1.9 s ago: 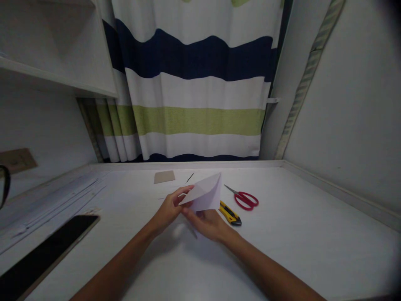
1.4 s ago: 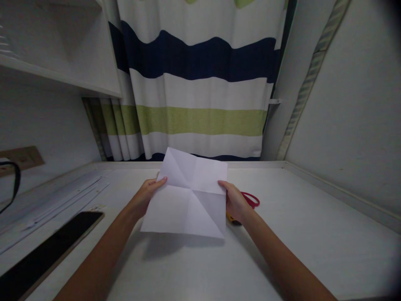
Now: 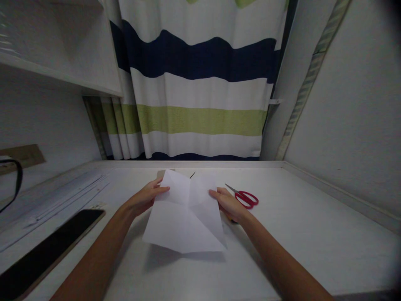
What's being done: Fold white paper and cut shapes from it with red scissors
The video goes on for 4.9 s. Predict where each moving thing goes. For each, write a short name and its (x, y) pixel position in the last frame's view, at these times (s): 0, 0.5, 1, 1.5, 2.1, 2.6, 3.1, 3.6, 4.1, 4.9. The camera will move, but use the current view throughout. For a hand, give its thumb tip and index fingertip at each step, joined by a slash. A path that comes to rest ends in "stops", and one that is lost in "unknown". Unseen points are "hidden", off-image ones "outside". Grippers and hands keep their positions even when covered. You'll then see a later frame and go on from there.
creased white paper sheet: (187, 211) (171, 216) (174, 221) (173, 220) (184, 204) (191, 205) (193, 205) (183, 188) (184, 185) (194, 188)
red-handled scissors: (242, 196) (242, 196) (239, 194) (229, 192) (212, 184) (208, 188) (212, 186) (219, 184) (223, 182) (225, 181)
left hand: (171, 189)/(174, 178) (163, 191)/(164, 180) (166, 191)/(169, 180) (165, 187)/(168, 178) (172, 182)/(173, 176) (183, 186)/(186, 180) (194, 199)/(194, 200) (179, 187)/(179, 190) (178, 184)/(181, 191) (178, 187)/(187, 193)
right hand: (207, 193)/(204, 197) (229, 194)/(234, 197) (246, 197)/(247, 194) (234, 196)/(234, 195) (207, 188)/(207, 191) (199, 199)/(204, 192) (200, 195)/(210, 190) (214, 184)/(216, 188) (214, 188)/(218, 181) (214, 182)/(217, 186)

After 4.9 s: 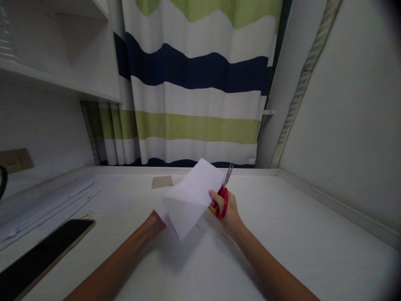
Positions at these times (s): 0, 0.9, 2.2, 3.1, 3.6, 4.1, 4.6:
creased white paper sheet: (190, 196) (188, 181) stops
red-handled scissors: (223, 193) (220, 194) (201, 213) stops
left hand: (175, 196)/(183, 202) (185, 192)/(189, 207) stops
right hand: (212, 191)/(214, 195) (214, 187)/(210, 194) (202, 203)/(191, 223) (201, 204)/(190, 224) (201, 203)/(189, 224) (201, 202)/(190, 225) (200, 203)/(196, 226)

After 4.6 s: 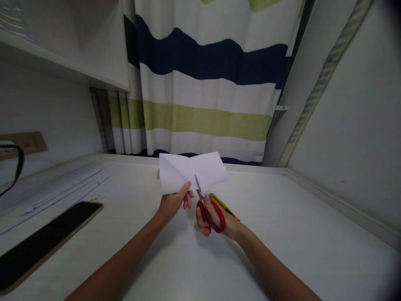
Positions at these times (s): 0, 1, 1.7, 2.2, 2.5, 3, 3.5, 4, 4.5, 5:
left hand: (191, 183)/(192, 197) (191, 182)/(190, 204) (190, 182)/(189, 204) (190, 183)/(189, 200) (188, 179)/(190, 191) (188, 181)/(196, 190) (191, 183)/(197, 193) (192, 184)/(199, 196) (194, 186)/(200, 200) (193, 186)/(201, 200)
right hand: (205, 196)/(199, 217) (206, 195)/(202, 215) (206, 196)/(203, 217) (206, 197)/(202, 216) (206, 198)/(202, 216) (203, 200)/(195, 214) (203, 204)/(195, 214) (211, 200)/(195, 212) (213, 197)/(199, 211) (212, 195)/(199, 213)

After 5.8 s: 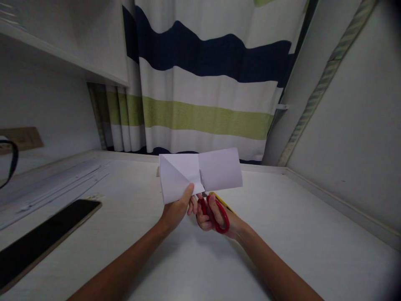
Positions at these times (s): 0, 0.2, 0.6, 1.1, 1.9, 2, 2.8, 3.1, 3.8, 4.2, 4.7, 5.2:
left hand: (195, 185)/(202, 198) (195, 185)/(202, 198) (196, 185)/(202, 199) (195, 186)/(202, 200) (197, 185)/(200, 204) (197, 186)/(199, 206) (196, 186)/(201, 205) (192, 184)/(193, 201) (179, 173)/(177, 172) stops
right hand: (210, 193)/(199, 215) (208, 194)/(200, 215) (207, 196)/(201, 213) (207, 196)/(202, 214) (207, 198)/(200, 215) (207, 198)/(199, 215) (205, 199)/(199, 217) (207, 196)/(204, 212) (207, 196)/(207, 212) (205, 196)/(203, 204) (207, 202)/(197, 206) (221, 204)/(201, 208)

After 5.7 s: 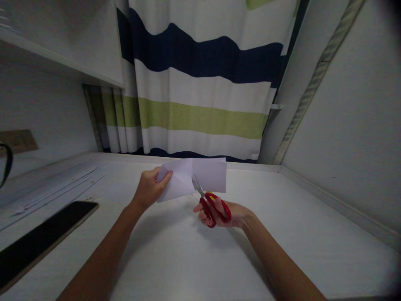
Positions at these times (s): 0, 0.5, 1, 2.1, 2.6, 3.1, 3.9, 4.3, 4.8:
left hand: (172, 175)/(170, 181) (180, 178)/(180, 180) (181, 178)/(180, 181) (180, 178)/(179, 183) (179, 177)/(179, 183) (180, 177)/(180, 183) (180, 177)/(180, 184) (180, 177)/(180, 184) (179, 175)/(176, 178)
right hand: (216, 198)/(197, 211) (217, 195)/(196, 205) (215, 195)/(195, 204) (214, 187)/(195, 207) (208, 191)/(192, 206) (210, 191)/(192, 206) (208, 191)/(197, 208) stops

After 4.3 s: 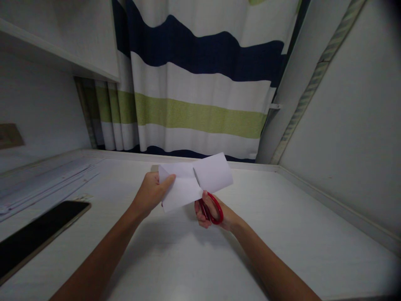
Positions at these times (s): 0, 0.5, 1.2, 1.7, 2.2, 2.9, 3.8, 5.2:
creased white paper sheet: (192, 180) (192, 179) (192, 179) (191, 180) (192, 181) (176, 171) (186, 186) (199, 188)
red-handled scissors: (205, 201) (205, 199) (205, 198) (205, 197) (203, 200) (220, 209) (207, 204) (211, 200)
left hand: (177, 176)/(177, 184) (176, 175)/(173, 177) (174, 174)/(174, 169) (173, 174)/(175, 167) (171, 173)/(171, 168) (155, 165)/(155, 157) (170, 174)/(171, 172) (178, 181)/(176, 188)
right hand: (205, 192)/(195, 211) (204, 192)/(198, 210) (204, 193)/(198, 211) (203, 193)/(198, 212) (207, 199)/(197, 213) (232, 211)/(215, 230) (209, 194)/(197, 220) (214, 191)/(203, 210)

